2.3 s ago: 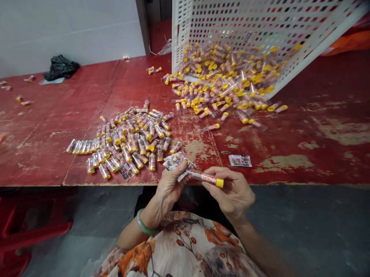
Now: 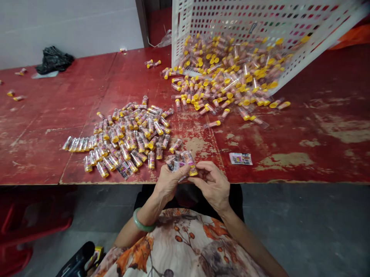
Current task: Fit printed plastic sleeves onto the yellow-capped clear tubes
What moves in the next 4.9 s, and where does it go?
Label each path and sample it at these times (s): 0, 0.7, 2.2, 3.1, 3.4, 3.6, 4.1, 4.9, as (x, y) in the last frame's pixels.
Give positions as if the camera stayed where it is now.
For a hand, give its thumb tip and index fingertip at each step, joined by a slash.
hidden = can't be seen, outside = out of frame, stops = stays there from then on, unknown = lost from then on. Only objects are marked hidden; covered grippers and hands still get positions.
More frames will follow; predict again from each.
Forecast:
bunch of printed plastic sleeves: (177, 162) (178, 163) (168, 163) (159, 158) (162, 158) (170, 158) (175, 163) (154, 162)
yellow-capped clear tube: (190, 164) (192, 165) (181, 164) (175, 131) stops
yellow-capped clear tube: (213, 124) (213, 124) (213, 124) (211, 123) (205, 139) (206, 157) (205, 158) (193, 169)
left hand: (190, 165)/(188, 164) (194, 169)/(192, 164) (180, 165)/(180, 165) (169, 158)/(171, 159) (171, 156)/(173, 158) (179, 159)/(179, 160) (186, 164)/(186, 162) (169, 159)/(163, 156)
right hand: (192, 176)/(196, 169) (201, 176)/(198, 172) (183, 171)/(181, 163) (212, 127)/(210, 126) (207, 141)/(203, 134) (204, 158)/(199, 157) (190, 161)/(195, 161) unknown

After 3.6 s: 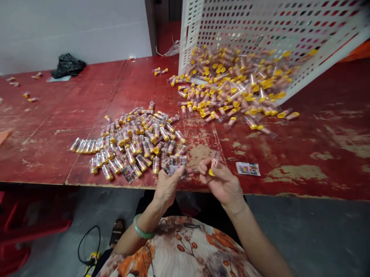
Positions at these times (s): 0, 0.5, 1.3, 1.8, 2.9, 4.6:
bunch of printed plastic sleeves: (175, 164) (180, 169) (160, 167) (163, 170) (167, 174) (164, 165)
yellow-capped clear tube: (214, 165) (212, 166) (198, 176) (190, 182) (181, 172) (184, 137)
left hand: (185, 166)/(185, 166) (192, 171)/(192, 169) (175, 165)/(169, 161) (177, 166)/(171, 160) (184, 175)/(178, 171) (175, 166)/(176, 167)
right hand: (211, 166)/(205, 164) (196, 168)/(201, 168) unknown

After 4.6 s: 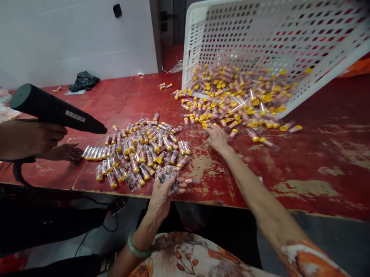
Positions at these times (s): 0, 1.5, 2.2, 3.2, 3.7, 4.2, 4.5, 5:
bunch of printed plastic sleeves: (167, 175) (177, 180) (183, 181) (190, 182) (195, 186) (196, 187) (193, 183) (181, 175)
yellow-capped clear tube: (210, 127) (199, 172) (209, 198) (210, 194) (209, 183) (207, 183) (204, 178) (196, 153)
left hand: (177, 176)/(178, 178) (191, 181)/(186, 173) (197, 179)/(194, 179) (206, 187)/(199, 183) (214, 194)/(208, 187) (217, 196)/(210, 189) (211, 190)/(207, 185) (189, 168)/(191, 172)
right hand: (206, 138)/(202, 136) (195, 178)/(198, 174) (212, 202)/(211, 198) (204, 199)/(209, 187) (212, 193)/(213, 189) (217, 199)/(213, 194) (217, 193)/(213, 184) (191, 155)/(193, 156)

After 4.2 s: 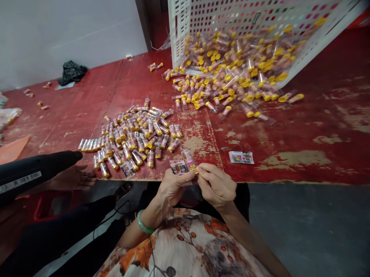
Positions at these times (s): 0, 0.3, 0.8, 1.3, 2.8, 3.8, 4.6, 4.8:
bunch of printed plastic sleeves: (179, 167) (177, 163) (168, 157) (173, 162) (196, 174) (189, 179) (197, 168) (195, 167)
yellow-capped clear tube: (190, 162) (189, 158) (186, 135) stops
yellow-capped clear tube: (225, 112) (225, 112) (225, 112) (225, 109) (182, 164) (189, 157) (224, 177) (219, 164)
flat printed plastic sleeve: hidden hidden hidden hidden (233, 140) (256, 135) stops
left hand: (197, 173)/(193, 167) (193, 168)/(191, 164) (174, 149)/(177, 154) (182, 160)/(183, 161) (210, 180)/(203, 173) (201, 184)/(198, 181) (212, 170)/(207, 165) (211, 171)/(206, 167)
right hand: (199, 175)/(194, 171) (200, 170)/(196, 163) (180, 138)/(184, 139) (228, 117)/(222, 115) (224, 155)/(223, 152) (201, 152)/(198, 153) (213, 169)/(217, 165) (209, 167)/(215, 163)

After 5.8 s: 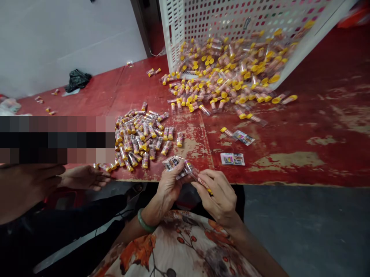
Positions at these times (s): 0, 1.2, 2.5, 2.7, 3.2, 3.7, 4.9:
bunch of printed plastic sleeves: (173, 164) (178, 167) (127, 148) (161, 162) (169, 166) (170, 168) (170, 162)
yellow-capped clear tube: (201, 181) (191, 166) (124, 147) hidden hidden hidden hidden
yellow-capped clear tube: (228, 133) (228, 133) (227, 132) (230, 132) (191, 186) (192, 184) (193, 180)
left hand: (185, 162)/(183, 163) (193, 171)/(188, 164) (136, 142)/(141, 144) (165, 158)/(170, 160) (179, 168)/(178, 165) (181, 173)/(180, 167) (179, 161)/(176, 162)
right hand: (198, 184)/(198, 177) (200, 179)/(195, 174) (232, 134)/(230, 134) (227, 136)/(229, 125) (184, 175)/(186, 172) (185, 175)/(188, 178) (199, 185)/(201, 183)

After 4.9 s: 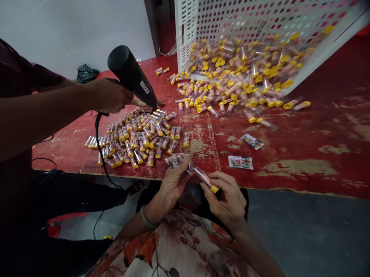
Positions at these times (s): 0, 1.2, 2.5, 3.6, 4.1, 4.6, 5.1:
bunch of printed plastic sleeves: (177, 161) (178, 162) (183, 162) (192, 163) stops
yellow-capped clear tube: (205, 179) (203, 181) (212, 183) (229, 188) (234, 189) (229, 187) (225, 184)
left hand: (187, 160)/(184, 161) (192, 159)/(188, 161) (198, 161)/(194, 164) (206, 163)/(202, 164) (206, 163)/(202, 164) (204, 161)/(199, 164) (207, 166)/(201, 167)
right hand: (208, 185)/(211, 183) (204, 187)/(207, 187) (212, 189)/(215, 188) (225, 195)/(230, 195) (225, 192)/(231, 186) (221, 190)/(228, 185) (216, 187)/(225, 182)

